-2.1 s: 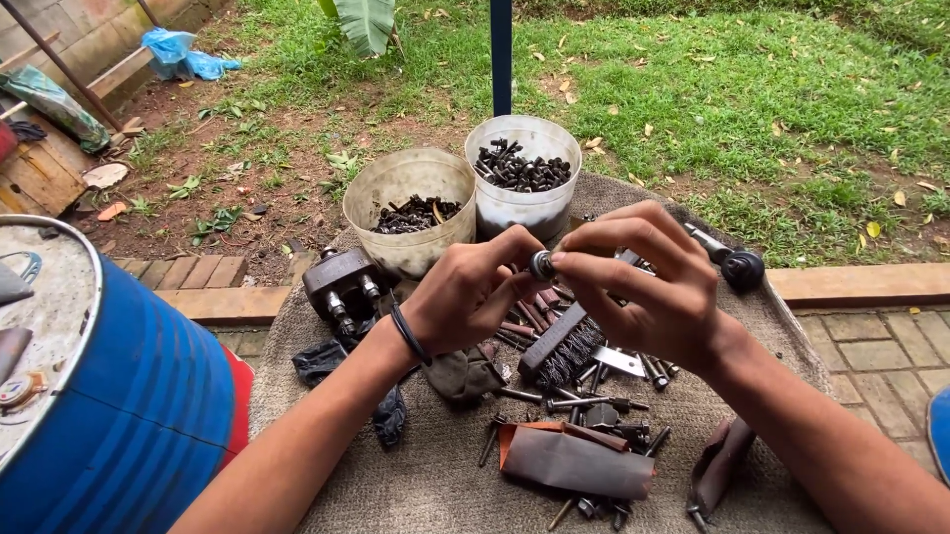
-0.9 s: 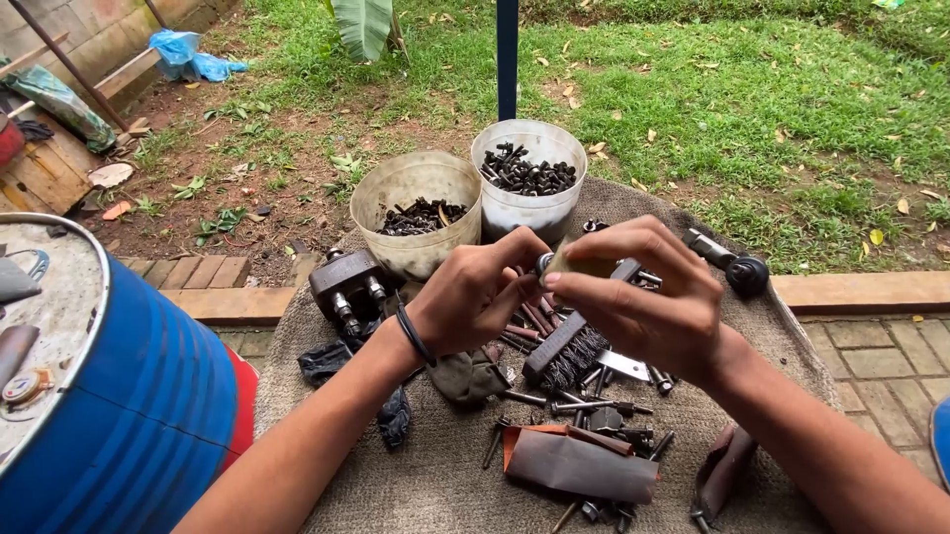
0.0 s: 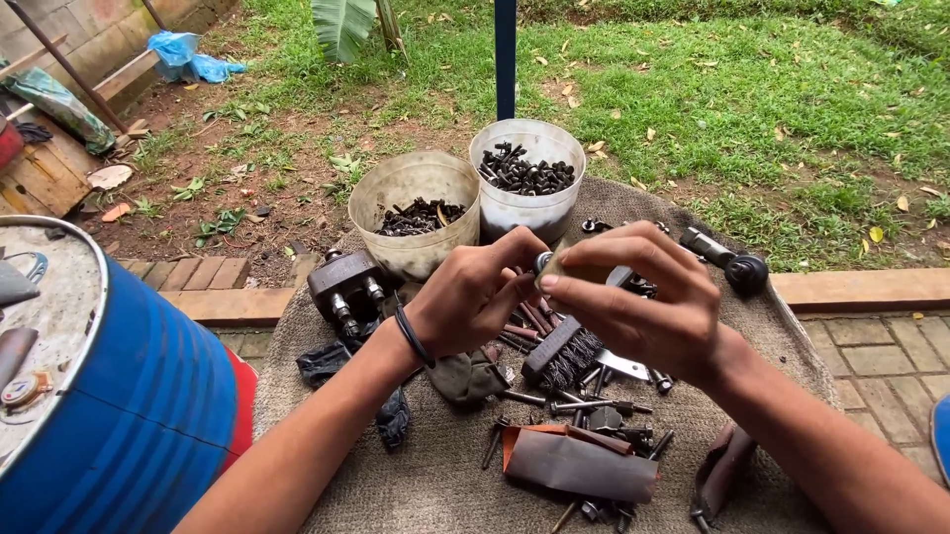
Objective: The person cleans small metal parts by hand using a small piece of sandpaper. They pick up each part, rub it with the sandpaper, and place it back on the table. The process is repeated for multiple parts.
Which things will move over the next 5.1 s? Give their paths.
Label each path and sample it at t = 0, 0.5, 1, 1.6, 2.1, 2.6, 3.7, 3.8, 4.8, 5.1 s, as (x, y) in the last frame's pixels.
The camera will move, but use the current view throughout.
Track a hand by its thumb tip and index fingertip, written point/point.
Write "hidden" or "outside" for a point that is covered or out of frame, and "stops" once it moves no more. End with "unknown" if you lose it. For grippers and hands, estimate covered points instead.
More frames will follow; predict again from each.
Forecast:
small piece of sandpaper: (574, 267) (568, 258) (580, 233) (582, 240) (564, 224) (565, 225) (561, 235) (560, 234) (571, 236) (571, 235)
large bolt with round silver head: (545, 263) (543, 261) (544, 262) (540, 256) (544, 252) (542, 307) hidden hidden hidden (540, 325)
small dark bolt: hidden hidden hidden hidden hidden hidden hidden hidden (544, 294) (521, 283)
left hand: (549, 275)/(551, 271) (544, 272)/(549, 265) (549, 270)/(551, 265) (550, 268)/(553, 262) (537, 260)/(548, 245) (537, 297)/(546, 297) (563, 407)/(567, 393) (560, 410)/(566, 390) (543, 303)/(535, 296) (529, 288)/(525, 279)
right hand: (552, 288)/(544, 288) (554, 286)/(546, 283) (580, 243)/(573, 248) (584, 240)/(576, 242) (580, 220)/(572, 224) (577, 229)/(572, 224) (571, 237)/(570, 232) stops

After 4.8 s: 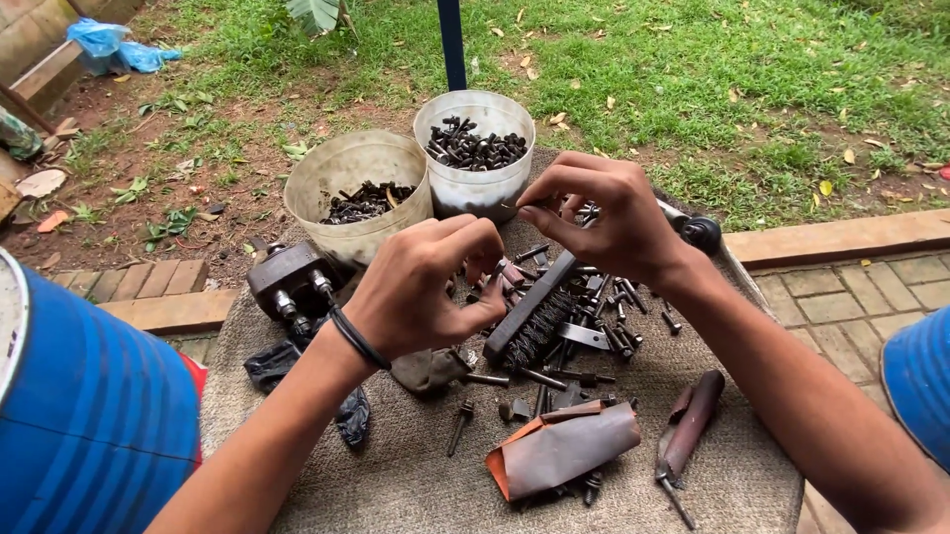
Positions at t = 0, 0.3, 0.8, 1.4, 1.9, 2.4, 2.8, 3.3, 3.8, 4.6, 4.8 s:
small piece of sandpaper: (522, 209) (523, 209) (514, 214) (519, 199) (504, 230) (508, 212) (503, 230) (509, 209) (505, 212) (511, 228) (510, 223)
small dark bolt: (497, 271) (475, 262) (484, 226) (481, 220) (488, 219) stops
left hand: (498, 281)/(488, 275) (484, 266)/(479, 258) (468, 232)/(474, 223) (482, 233)/(478, 220) (480, 225)/(495, 218) (484, 225)/(503, 223) (486, 227)/(502, 228) stops
right hand: (523, 209)/(521, 207) (524, 211)/(524, 209) (516, 211)/(511, 212) (529, 193)/(514, 190) (501, 239)/(485, 253) (520, 215)/(494, 225) (507, 236)/(483, 253) (516, 214)/(492, 228) (514, 217)/(490, 230) (515, 236)/(488, 247) (516, 230)/(483, 238)

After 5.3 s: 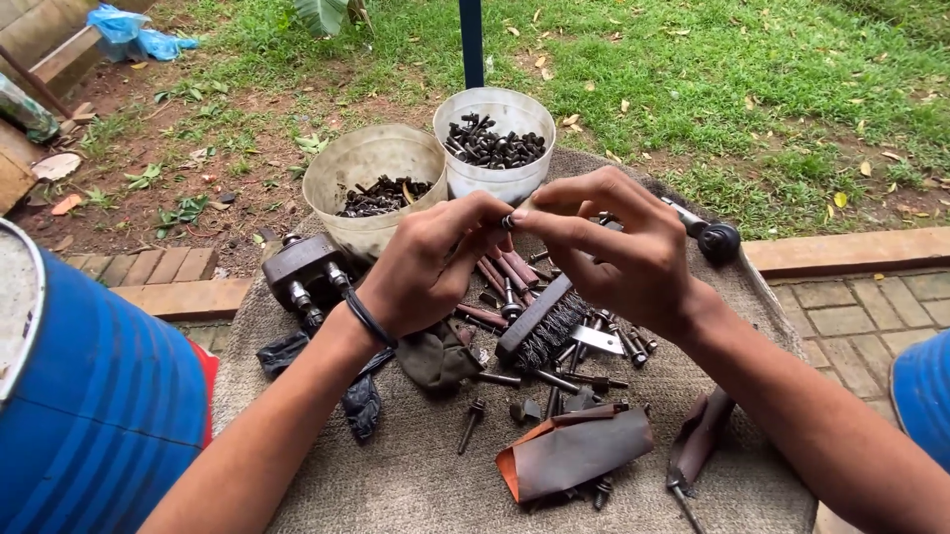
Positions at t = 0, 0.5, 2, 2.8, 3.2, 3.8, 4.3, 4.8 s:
right hand: (542, 211)/(518, 223) (532, 229)/(505, 241) (537, 215)/(510, 226) (538, 225)/(506, 235) (538, 218)/(510, 225) (530, 226)/(502, 239) (542, 219)/(515, 228) (536, 227)/(507, 240)

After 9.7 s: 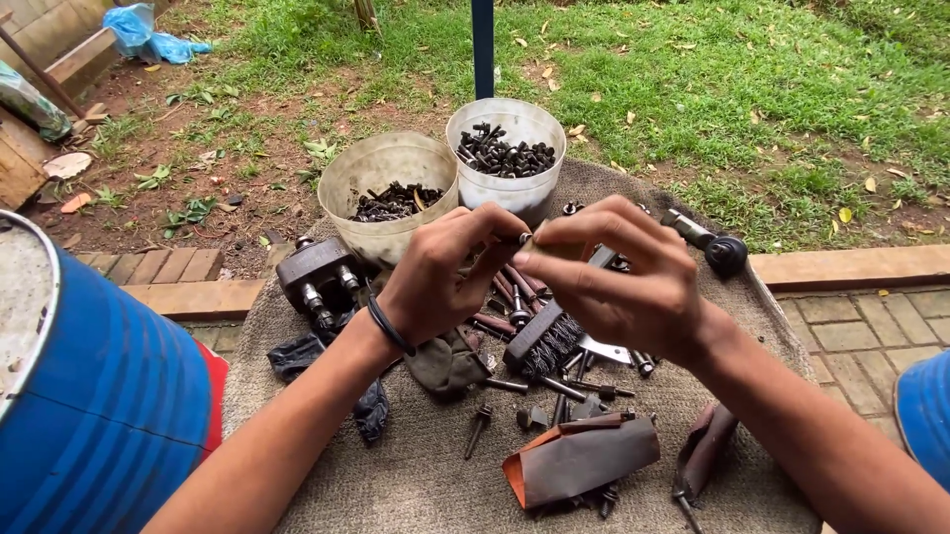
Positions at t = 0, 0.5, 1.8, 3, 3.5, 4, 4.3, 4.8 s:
right hand: (545, 256)/(516, 268) (542, 261)/(518, 276) (547, 251)/(524, 264) (550, 247)/(532, 248) (537, 265)/(525, 262) (541, 262)/(521, 261) (541, 270)/(518, 270) (549, 244)/(531, 244)

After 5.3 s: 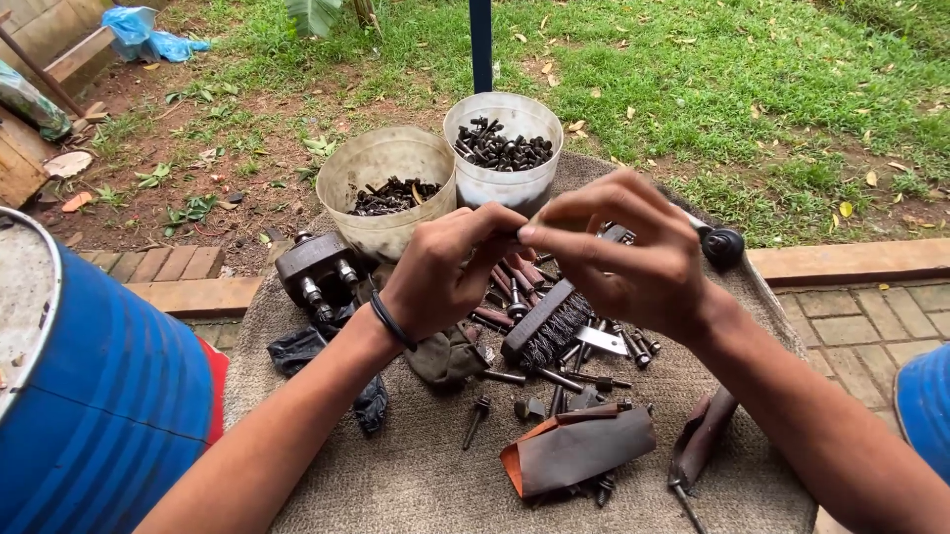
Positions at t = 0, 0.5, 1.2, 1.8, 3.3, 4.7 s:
small piece of sandpaper: (543, 221) (543, 250) (542, 222) (543, 215) (546, 220) (540, 223)
left hand: (518, 243)/(524, 233) (517, 240)/(526, 237) (514, 245)/(523, 241) (499, 233)/(519, 226) (525, 251)/(525, 237) (520, 244)/(516, 244)
right hand: (548, 234)/(528, 240) (535, 269)/(512, 270) (547, 238)/(527, 237) (556, 227)/(537, 229) (548, 237)/(525, 235) (545, 240)/(527, 239)

